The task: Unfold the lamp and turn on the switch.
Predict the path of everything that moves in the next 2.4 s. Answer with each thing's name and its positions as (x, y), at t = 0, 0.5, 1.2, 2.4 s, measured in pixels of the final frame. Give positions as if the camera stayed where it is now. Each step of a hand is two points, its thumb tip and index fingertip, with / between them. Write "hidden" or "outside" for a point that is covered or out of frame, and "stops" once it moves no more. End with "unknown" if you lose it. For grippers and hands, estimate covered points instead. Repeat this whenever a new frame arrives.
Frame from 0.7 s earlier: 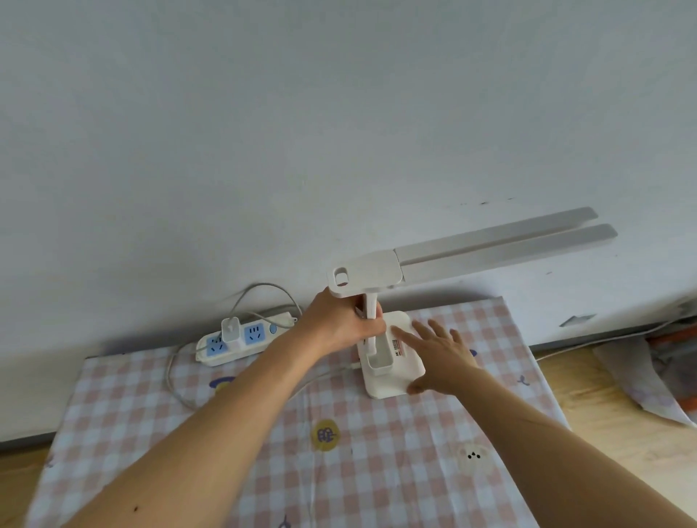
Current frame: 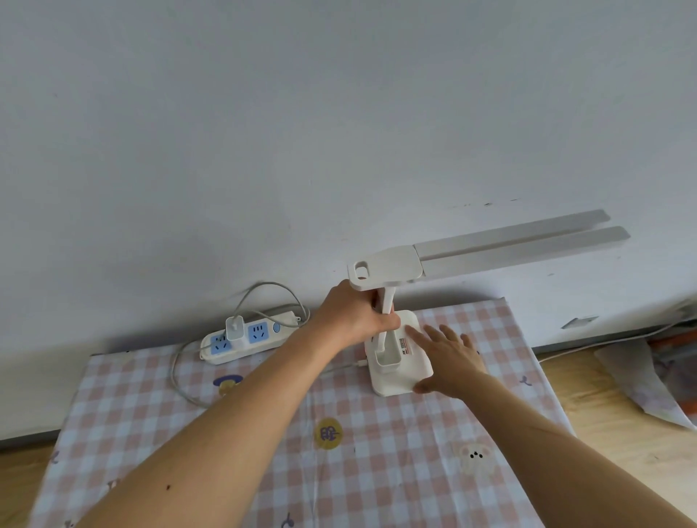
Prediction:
left hand: (394, 317)/(386, 318) (398, 319)/(391, 314) (388, 350)/(382, 318) (385, 356)/(375, 322)
right hand: (411, 387)/(409, 321) (410, 377)/(422, 325) (417, 371)/(418, 335) (407, 367)/(417, 333)

